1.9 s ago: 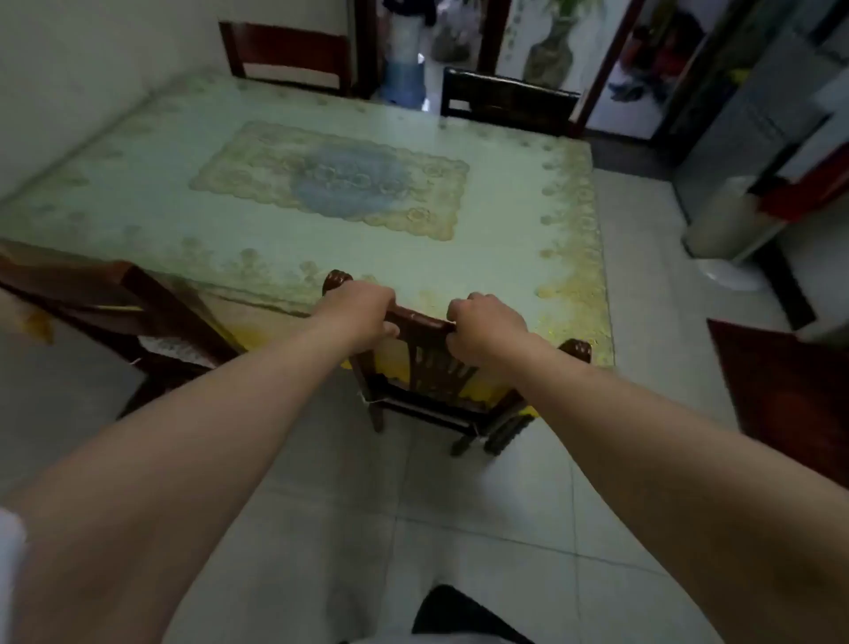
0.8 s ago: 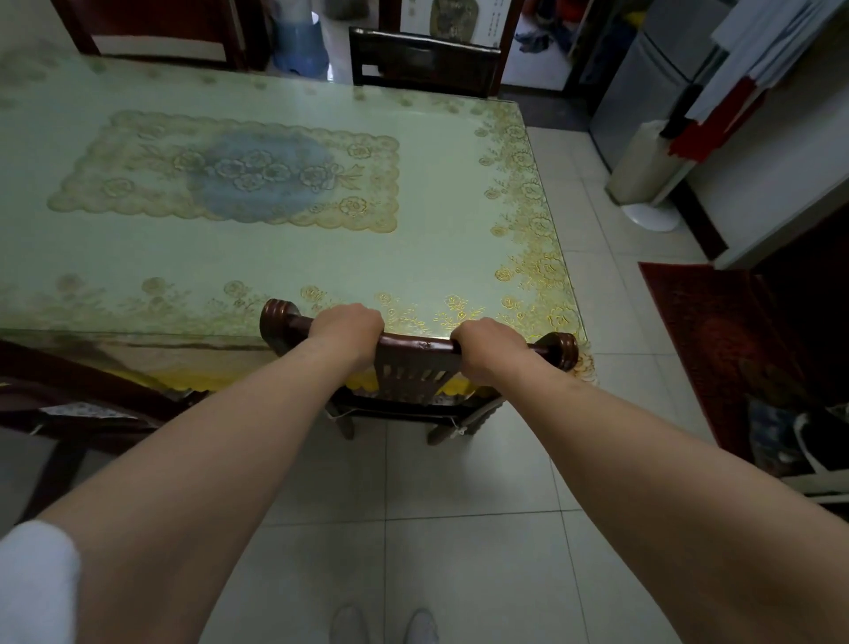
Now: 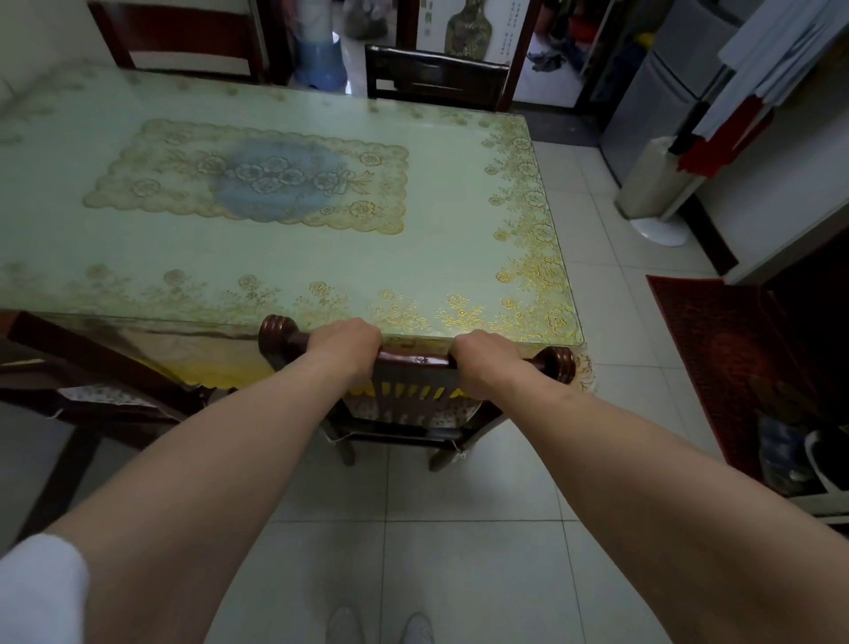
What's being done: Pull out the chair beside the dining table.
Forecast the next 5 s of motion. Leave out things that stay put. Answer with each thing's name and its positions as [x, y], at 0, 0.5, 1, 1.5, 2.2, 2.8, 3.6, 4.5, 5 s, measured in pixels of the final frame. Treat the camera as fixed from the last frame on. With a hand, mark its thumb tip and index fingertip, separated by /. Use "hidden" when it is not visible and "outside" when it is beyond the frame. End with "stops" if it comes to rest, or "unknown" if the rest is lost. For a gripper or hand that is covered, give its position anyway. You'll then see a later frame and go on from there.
dark wooden chair with vertical slats: [411, 396] [407, 453] [403, 527] [386, 643] outside outside outside hidden outside
left hand: [358, 356]/[369, 356] [349, 408]/[361, 406] [339, 477]/[348, 474] [312, 586]/[328, 578] outside outside outside unknown
right hand: [477, 366]/[463, 365] [479, 411]/[463, 404] [477, 463]/[466, 468] [483, 578]/[468, 584] outside outside outside unknown

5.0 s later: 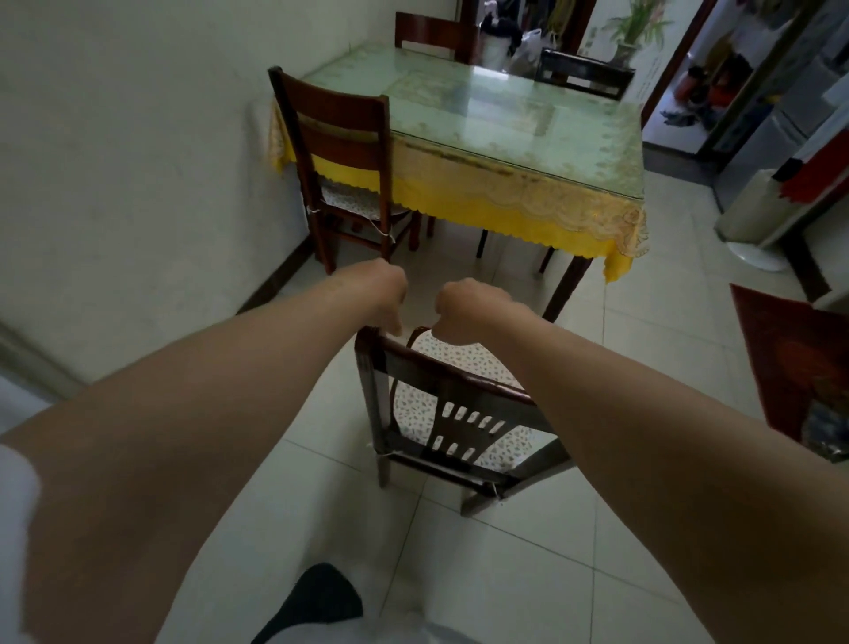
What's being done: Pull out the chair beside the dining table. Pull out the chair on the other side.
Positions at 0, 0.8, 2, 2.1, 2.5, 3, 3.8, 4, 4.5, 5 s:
reddish-brown ladder-back chair: [348, 179] [348, 179] [348, 179] [348, 179] [348, 179] [346, 174] [346, 175] [345, 174] [335, 175] [318, 182]
left hand: [403, 330]/[398, 298] [234, 267]/[232, 250] [262, 127]/[262, 122] [270, 121]/[271, 116] [295, 93]/[297, 91] [303, 94]/[305, 87] [305, 94]/[312, 102] [305, 95]/[311, 101] [294, 100]/[300, 107] [275, 115]/[280, 118]
right hand: [444, 322]/[444, 311] [275, 254]/[278, 245] [290, 132]/[290, 126] [299, 124]/[297, 119] [317, 90]/[316, 86] [332, 97]/[337, 94] [347, 104]/[342, 108] [346, 105]/[342, 108] [339, 111]/[335, 115] [321, 127]/[316, 124]

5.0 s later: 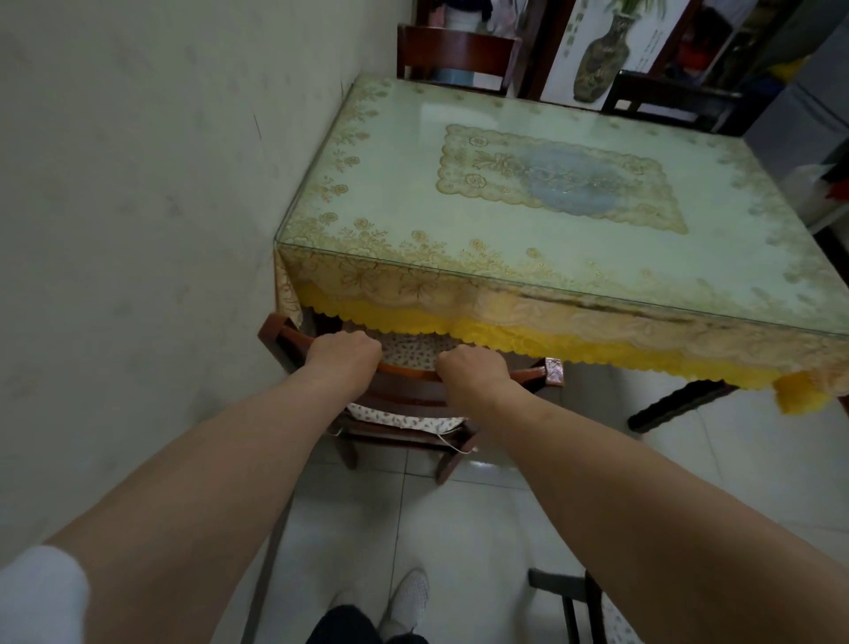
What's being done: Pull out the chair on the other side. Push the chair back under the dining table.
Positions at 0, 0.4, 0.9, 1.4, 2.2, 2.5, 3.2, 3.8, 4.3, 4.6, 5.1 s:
reddish-brown ladder-back chair: [406, 398] [399, 447] [400, 537] outside outside outside outside outside stops
left hand: [354, 365]/[365, 368] [331, 450]/[349, 449] [318, 618]/[335, 609] outside outside outside outside unknown
right hand: [457, 379]/[449, 377] [448, 468]/[437, 459] [465, 632]/[450, 612] outside outside outside outside unknown

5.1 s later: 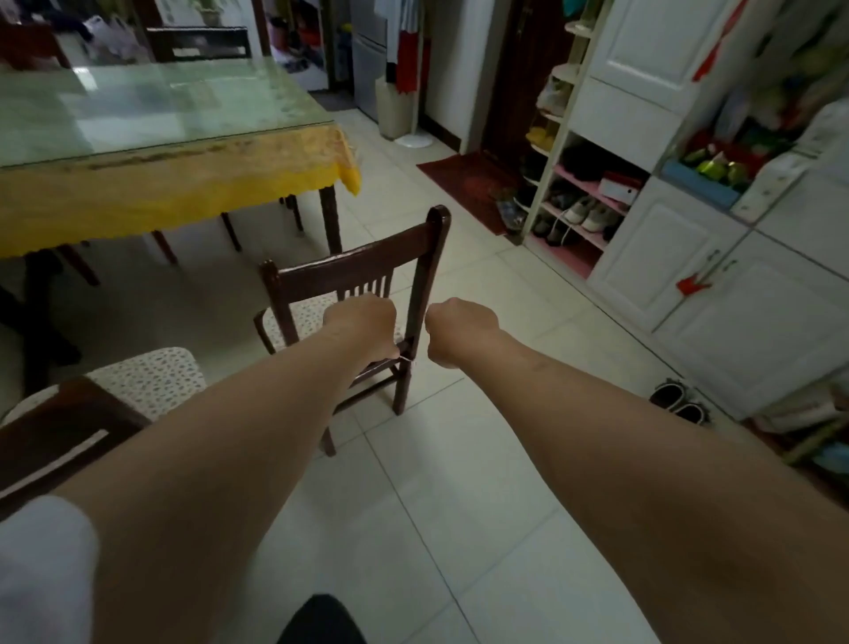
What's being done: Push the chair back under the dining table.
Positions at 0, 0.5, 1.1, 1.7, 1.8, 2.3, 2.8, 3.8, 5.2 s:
left hand: [398, 348]/[381, 323] [461, 262]/[448, 251] [479, 212]/[467, 203] [490, 163]/[477, 159] [484, 159]/[472, 155] [451, 121]/[439, 119] [424, 91]/[413, 90] [355, 36]/[345, 38] [268, 15]/[263, 16]
right hand: [445, 336]/[439, 332] [500, 259]/[494, 255] [510, 211]/[499, 208] [516, 154]/[507, 155] [509, 149]/[499, 150] [470, 110]/[464, 113] [438, 80]/[429, 84] [365, 29]/[364, 28] [272, 7]/[267, 11]

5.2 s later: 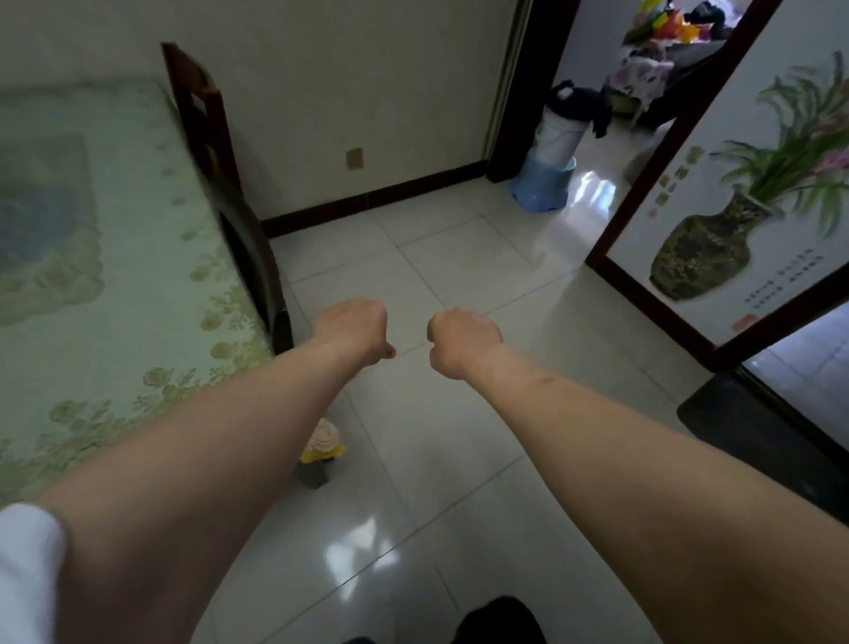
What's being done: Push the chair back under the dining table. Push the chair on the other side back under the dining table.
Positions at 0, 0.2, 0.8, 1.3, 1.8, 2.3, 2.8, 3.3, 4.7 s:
black chair with horizontal slats: [252, 272] [252, 272] [252, 272] [252, 272] [252, 272] [252, 272] [278, 276] [271, 287] [324, 259]
left hand: [394, 347]/[371, 335] [404, 309]/[382, 299] [399, 256]/[375, 258] [337, 218]/[323, 224] [301, 214]/[282, 229] [309, 235]/[308, 248] [281, 256]/[264, 272] [270, 287]/[266, 288] [334, 249]/[326, 252]
right hand: [446, 344]/[437, 336] [450, 294]/[437, 286] [422, 228]/[401, 227] [351, 188]/[336, 194] [296, 188]/[288, 197] [274, 189]/[263, 202] [256, 210]/[250, 219] [248, 221]/[248, 235] [301, 198]/[303, 209]

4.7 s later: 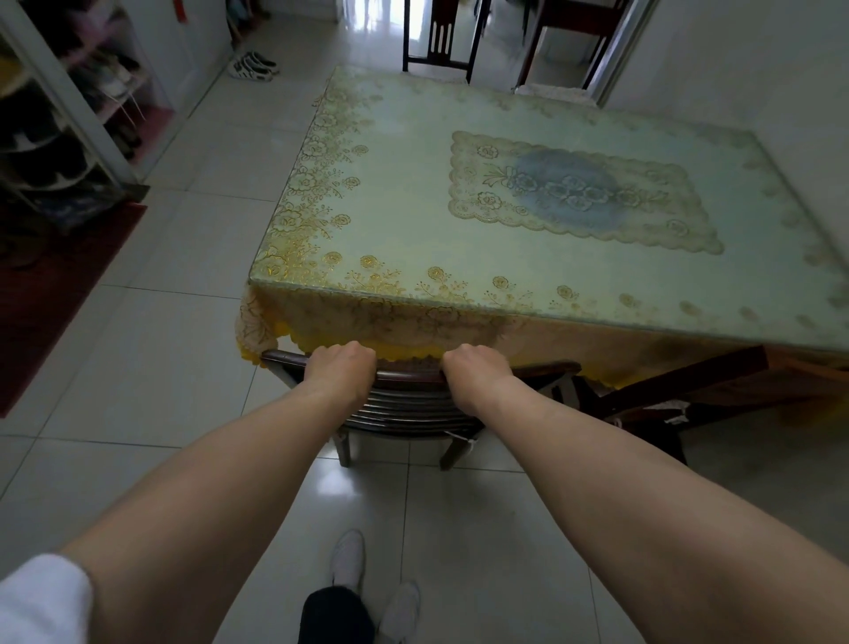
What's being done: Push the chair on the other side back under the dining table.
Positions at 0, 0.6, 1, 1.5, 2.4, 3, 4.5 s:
black chair with horizontal slats: [409, 402] [404, 477] [387, 568] outside outside outside outside
left hand: [350, 373]/[365, 372] [337, 462]/[355, 452] [299, 577]/[324, 558] outside outside outside outside
right hand: [465, 376]/[453, 377] [468, 462]/[454, 459] [459, 587]/[435, 574] outside outside outside outside

